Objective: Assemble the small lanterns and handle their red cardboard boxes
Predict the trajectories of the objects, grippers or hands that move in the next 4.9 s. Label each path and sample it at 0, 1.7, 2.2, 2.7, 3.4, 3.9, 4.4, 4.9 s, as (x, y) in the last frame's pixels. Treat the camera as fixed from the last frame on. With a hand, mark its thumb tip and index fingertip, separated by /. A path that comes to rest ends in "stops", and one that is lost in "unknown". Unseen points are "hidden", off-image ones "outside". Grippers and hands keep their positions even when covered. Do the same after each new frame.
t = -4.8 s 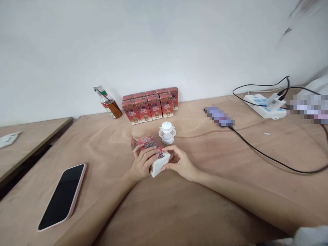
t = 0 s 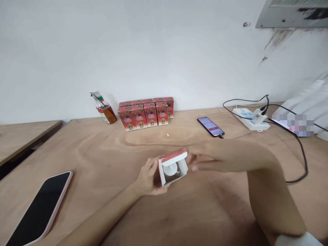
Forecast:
white mini lantern: (171, 170) (210, 132) (173, 198) (179, 140) (168, 154) (171, 151) (171, 152) (171, 160)
red cardboard lantern box: (173, 169) (168, 158) (168, 159) (168, 160) (168, 164) (168, 166) (168, 167) (171, 165)
left hand: (167, 181)/(157, 160) (167, 171)/(162, 145) unknown
right hand: (194, 169)/(191, 170) (207, 99)/(204, 114) (157, 156)/(165, 163) (181, 122)/(185, 127) (158, 143)/(164, 138) (168, 162)/(164, 144) (172, 161)/(166, 145) (178, 152)/(164, 157)

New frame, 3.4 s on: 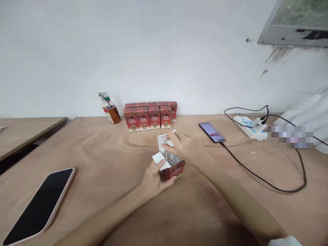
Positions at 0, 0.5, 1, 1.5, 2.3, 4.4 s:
white mini lantern: (172, 156) (175, 153) (175, 154) (174, 162) hidden hidden
red cardboard lantern box: (171, 166) (171, 168) (171, 169) (174, 167) (172, 167) (176, 118)
left hand: (173, 177)/(163, 160) (173, 178)/(169, 163) (172, 179)/(166, 165) (172, 180)/(166, 157) (172, 178)/(160, 152) unknown
right hand: (163, 144)/(169, 140) (172, 163)/(169, 146) (175, 163)/(170, 147) (182, 154)/(169, 158) (175, 161)/(160, 151) (170, 124)/(172, 117)

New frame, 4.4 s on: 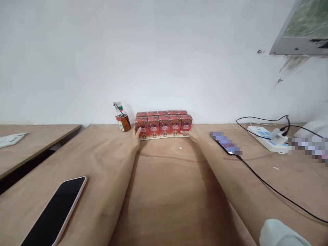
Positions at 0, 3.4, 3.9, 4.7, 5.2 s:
red cardboard lantern box: (186, 126) hidden hidden (197, 140) (197, 140)
bunch of red lantern boxes: (164, 124) hidden hidden (171, 135) (171, 135)

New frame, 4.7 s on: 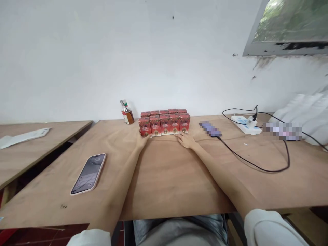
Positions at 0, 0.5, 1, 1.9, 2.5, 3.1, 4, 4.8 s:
red cardboard lantern box: (145, 127) (145, 127) (158, 142) (164, 150) (161, 148) (162, 148) (166, 146) (138, 129)
left hand: (151, 133)/(144, 128) (151, 133)/(142, 128) (162, 156)/(155, 141) (160, 153)/(156, 143) (155, 147)/(153, 144) (155, 148)/(154, 144) (164, 156)/(156, 140) (130, 136)/(136, 134)
right hand: (177, 139)/(177, 136) (192, 138)/(194, 139) (179, 151)/(180, 139) (176, 155)/(177, 144) (182, 150)/(180, 143) (177, 150)/(176, 153) (181, 144)/(181, 143) (198, 134)/(198, 133)

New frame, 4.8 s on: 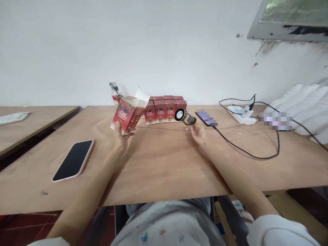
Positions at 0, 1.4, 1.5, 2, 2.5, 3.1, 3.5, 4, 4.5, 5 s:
red cardboard lantern box: (128, 115) (142, 128) (142, 132) (146, 134) (154, 131) (148, 127) (147, 127) (146, 127) (147, 128) (148, 128)
black and gold mini lantern: (186, 117) (185, 130) stops
left hand: (119, 121)/(126, 120) (152, 146)/(157, 137) (156, 145)/(158, 138) (155, 140)/(163, 144) (161, 144)/(164, 140) (158, 140)/(156, 136) (151, 134)/(156, 140) (151, 133)/(155, 139) (154, 135)/(156, 139) (153, 136)/(156, 137)
right hand: (193, 123)/(193, 122) (158, 150)/(155, 139) (160, 149)/(158, 135) (158, 150)/(162, 135) (158, 149)/(170, 146) (158, 151)/(165, 147) (159, 156)/(154, 148) (162, 152)/(158, 144) (164, 150)/(159, 145) (166, 148)/(162, 143)

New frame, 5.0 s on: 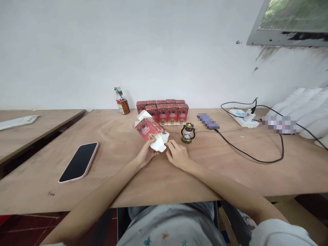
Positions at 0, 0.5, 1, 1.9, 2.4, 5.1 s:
red cardboard lantern box: (152, 131) (148, 132) (148, 132) (158, 136) (155, 135) (106, 124)
left hand: (156, 138)/(159, 140) (156, 139)/(156, 140) (153, 140)/(152, 139) (160, 144)/(161, 139) (158, 140)/(154, 138) (127, 128)/(123, 122)
right hand: (169, 151)/(164, 145) (170, 149)/(166, 138) (170, 147)/(165, 140) (169, 146)/(164, 138) (166, 148)/(160, 145) (162, 157)/(158, 150)

